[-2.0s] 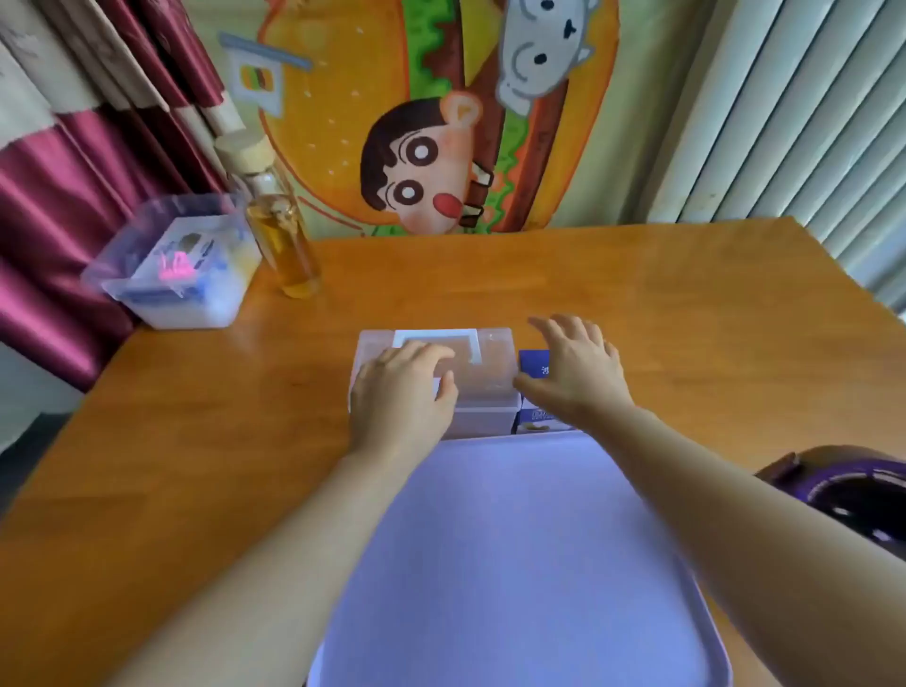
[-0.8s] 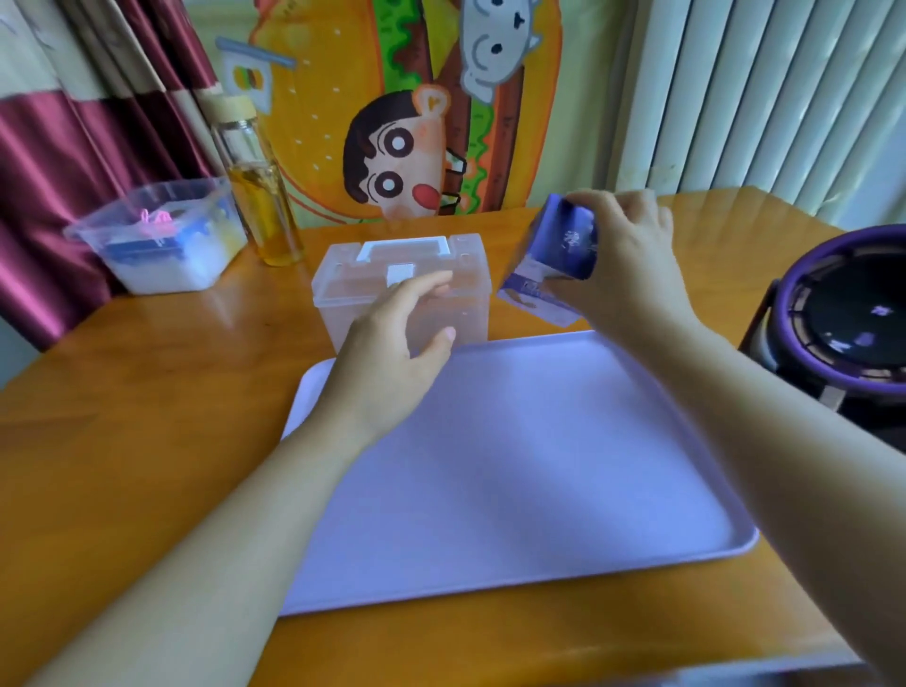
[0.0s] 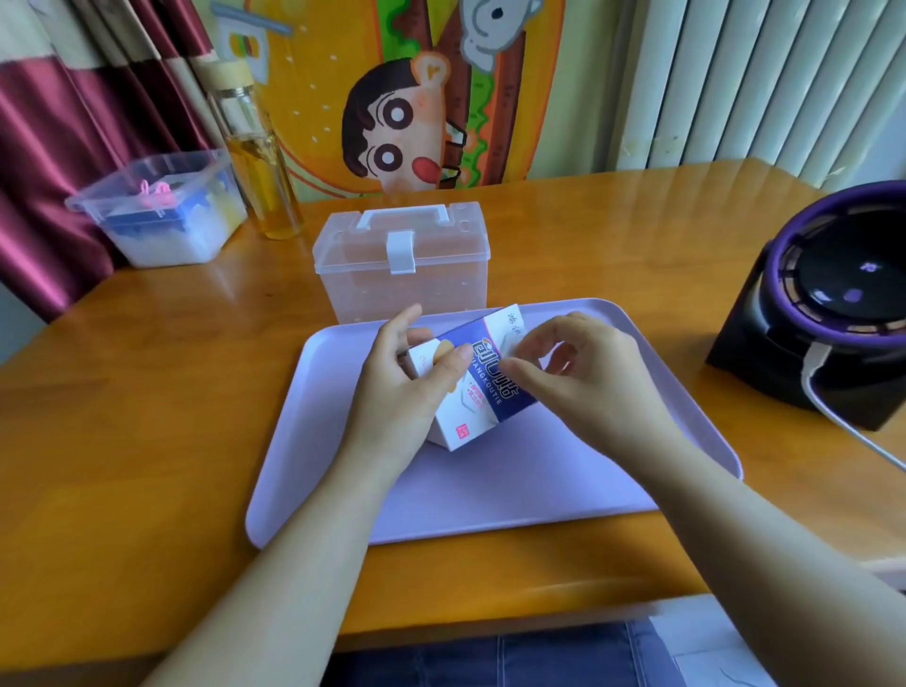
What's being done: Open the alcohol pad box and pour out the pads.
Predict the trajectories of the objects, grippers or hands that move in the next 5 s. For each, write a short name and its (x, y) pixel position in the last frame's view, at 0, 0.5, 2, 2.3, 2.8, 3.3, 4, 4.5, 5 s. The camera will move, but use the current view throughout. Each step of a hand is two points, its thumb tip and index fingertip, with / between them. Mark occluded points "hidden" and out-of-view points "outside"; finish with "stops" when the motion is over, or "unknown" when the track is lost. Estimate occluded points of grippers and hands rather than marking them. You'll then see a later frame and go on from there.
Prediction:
blue and white cardboard pad box: (474, 375) (471, 375) (448, 362) (459, 363) (466, 364) (488, 335) (509, 325) (469, 321) (430, 318)
large pile of wrapped pads: hidden hidden hidden hidden hidden hidden (529, 313) (485, 312) (440, 311)
left hand: (465, 340)/(425, 299) (476, 355)/(436, 294) (425, 339)/(406, 280) (441, 329)/(402, 274) (457, 357)/(428, 276) (502, 370)/(453, 283) (557, 341)/(549, 222) unknown
right hand: (502, 356)/(516, 361) (509, 352)/(518, 371) (547, 333)/(569, 266) (538, 317)/(520, 340) (507, 328)/(504, 255) (537, 291)/(507, 281) (486, 361)/(485, 244) unknown

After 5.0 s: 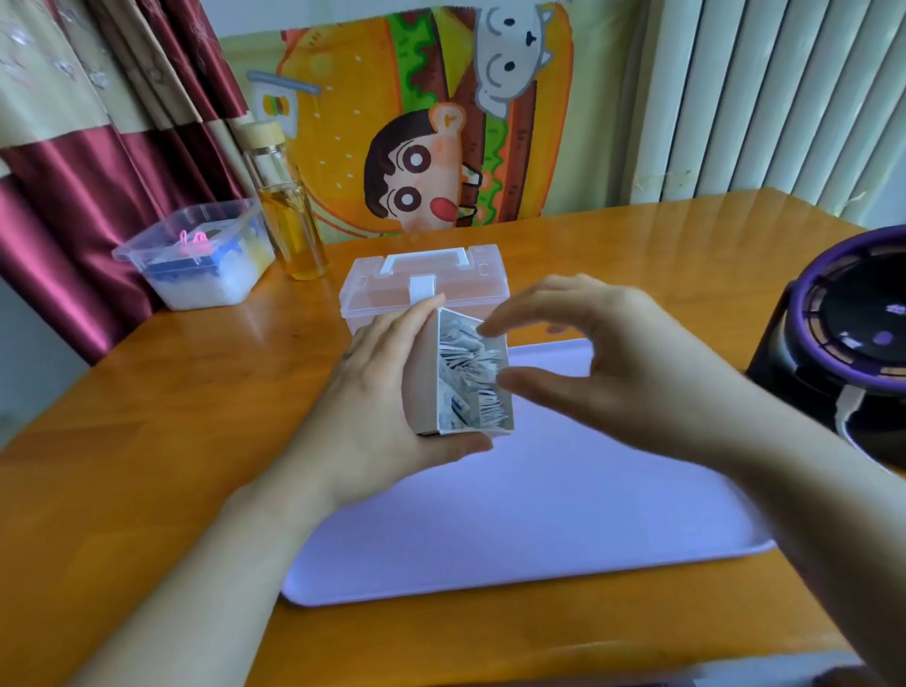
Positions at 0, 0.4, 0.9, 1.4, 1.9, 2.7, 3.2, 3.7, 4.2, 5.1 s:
blue and white cardboard pad box: (459, 375) (458, 382) (437, 391) (381, 382) (387, 361) (445, 354) (420, 362) (372, 358) (445, 361) (461, 386)
large pile of wrapped pads: (471, 380) (485, 396) (480, 387) (506, 421) (480, 429) (491, 450) stops
left hand: (499, 454)/(454, 287) (510, 459)/(472, 301) (480, 443)/(451, 314) (420, 428)/(387, 310) (427, 418)/(388, 285) (491, 421)/(452, 274) (463, 429)/(429, 290) (407, 418)/(369, 297) (487, 416)/(452, 281) (477, 446)/(474, 313)
right hand: (485, 384)/(463, 330) (471, 388)/(445, 373) (485, 373)/(505, 390) (547, 392)/(553, 388) (486, 461)/(463, 403) (451, 389)/(421, 344) (500, 361)/(472, 345) (548, 370)/(527, 347) (448, 410)/(433, 324) (459, 416)/(434, 376)

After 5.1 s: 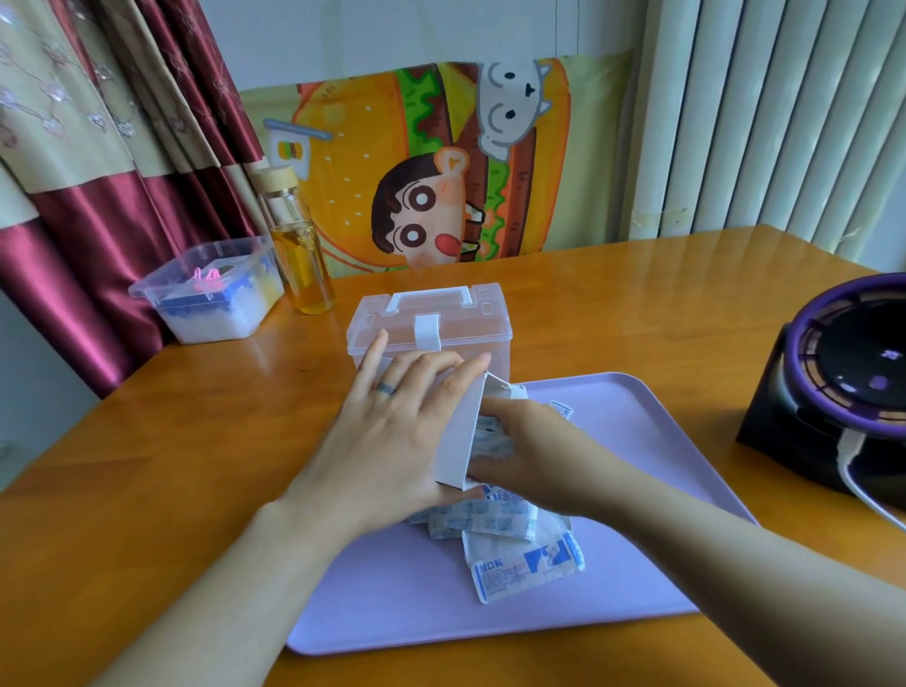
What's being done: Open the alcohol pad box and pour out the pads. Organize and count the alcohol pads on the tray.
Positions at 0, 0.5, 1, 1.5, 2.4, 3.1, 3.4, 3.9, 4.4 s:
blue and white cardboard pad box: (464, 429) (386, 398) (431, 381) (435, 380) (463, 363) (569, 306) (573, 331) (586, 328) (586, 328)
clear plastic case with hinged lid: (430, 329) (430, 329) (430, 329) (430, 329) (430, 329) (430, 329) (437, 313) (432, 318) (419, 312)
left hand: (480, 487)/(476, 356) (413, 451)/(382, 337) (452, 421)/(429, 309) (450, 413)/(423, 305) (489, 394)/(449, 283) (442, 353)/(436, 296) (404, 382)/(413, 334) (413, 331)/(425, 312) (377, 240)/(402, 238)
right hand: (462, 457)/(438, 417) (518, 443)/(497, 389) (447, 473)/(411, 384) (454, 441)/(411, 412) (468, 438)/(472, 310) (576, 336)/(600, 277) (604, 336)/(576, 302) (482, 351)/(478, 296) (489, 291)/(510, 266)

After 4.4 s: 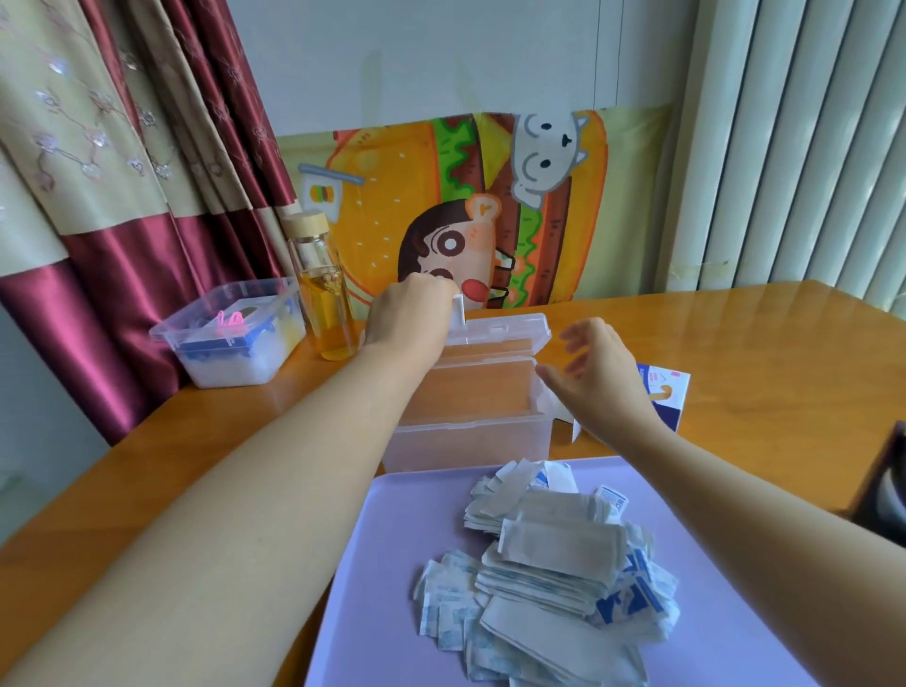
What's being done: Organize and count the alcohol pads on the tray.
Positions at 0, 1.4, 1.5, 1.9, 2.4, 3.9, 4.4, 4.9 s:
clear plastic case with hinged lid: (467, 397) (464, 424) stops
small stack of blue-printed pad packets: hidden (558, 539) (542, 530) (578, 524) (595, 470) (522, 524) (528, 550) (500, 538)
left hand: (414, 299)/(440, 296) (484, 467)/(497, 453) (508, 516)/(525, 492) (536, 594)/(535, 488) (577, 504)/(592, 483) (512, 505)/(547, 493) (531, 523)/(559, 495) (506, 514)/(521, 495)
right hand: (535, 359)/(558, 332) (522, 447)/(508, 438) (528, 524)/(521, 494) (588, 530)/(595, 531) (588, 471)/(566, 482) (578, 539)/(550, 483) (532, 523)/(553, 501) (568, 497)/(562, 498)

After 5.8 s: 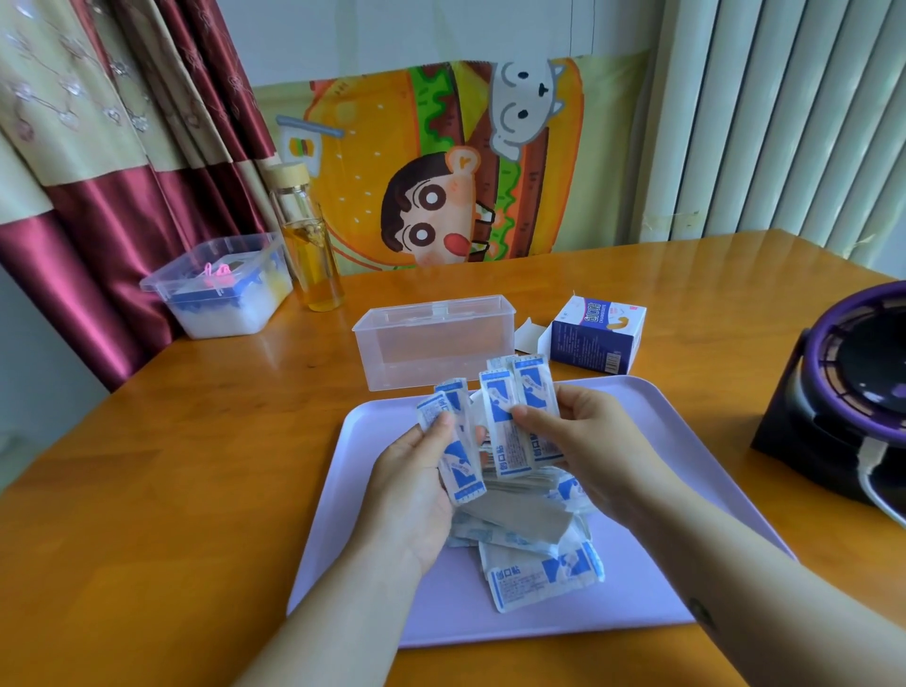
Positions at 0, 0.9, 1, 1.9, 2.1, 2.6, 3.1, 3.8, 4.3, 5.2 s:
small stack of blue-printed pad packets: (453, 441) (485, 423) (485, 421) (488, 417) (474, 422) (438, 450) (467, 454) (394, 442) (393, 453) (376, 430)
small bunch of narrow pad packets: (522, 412) (547, 425) (549, 424) (534, 400) (526, 415) (617, 413) hidden hidden (634, 437) (640, 448)
left hand: (453, 409)/(476, 401) (503, 402)/(509, 391) (498, 403)/(501, 390) (547, 423)/(539, 416) (535, 437)/(522, 422) (454, 416)/(475, 400) (486, 426)/(502, 408) (413, 410)/(421, 401) (416, 417)/(426, 409) (386, 422)/(373, 413)
right hand: (510, 405)/(503, 397) (492, 417)/(478, 407) (492, 415)/(479, 407) (512, 372)/(490, 385) (538, 350)/(499, 360) (589, 372)/(593, 341) (509, 453)/(514, 335) (496, 510)/(482, 473) (514, 474)/(495, 455) (628, 461)/(622, 394)

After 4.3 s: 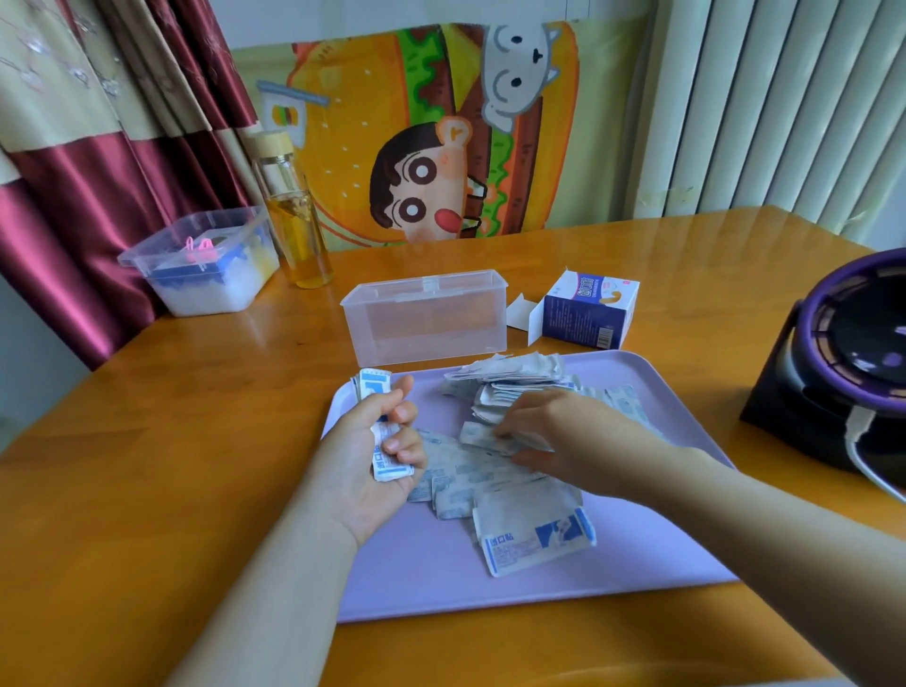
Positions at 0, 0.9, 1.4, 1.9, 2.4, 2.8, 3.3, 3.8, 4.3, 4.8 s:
small stack of blue-printed pad packets: (382, 425) (366, 404) (382, 401) (355, 424) stops
small bunch of narrow pad packets: (626, 408) (631, 420) (640, 419) (546, 340) (309, 397) (300, 422) (338, 424) (423, 434) (445, 458) (442, 467)
pale long pad packets: hidden (442, 472) (442, 472) (442, 472) (442, 472) (443, 476) (487, 368) (483, 426) (474, 413) (455, 459)
left hand: (406, 389)/(416, 381) (376, 396)/(363, 388) (396, 388)/(390, 354) (497, 362)/(500, 345) (318, 344)/(329, 331) (311, 373)/(324, 357) (360, 371)/(372, 364) (427, 378)/(464, 368) (493, 399)/(521, 403) (487, 425)/(499, 415)
right hand: (506, 446)/(487, 428) (619, 433)/(614, 367) (627, 438)/(623, 384) (533, 375)/(540, 355) (432, 446)/(429, 404) (434, 490)/(436, 453) (464, 357)/(467, 361) (445, 405)/(438, 395) (452, 370)/(463, 336) (455, 387)/(455, 408)

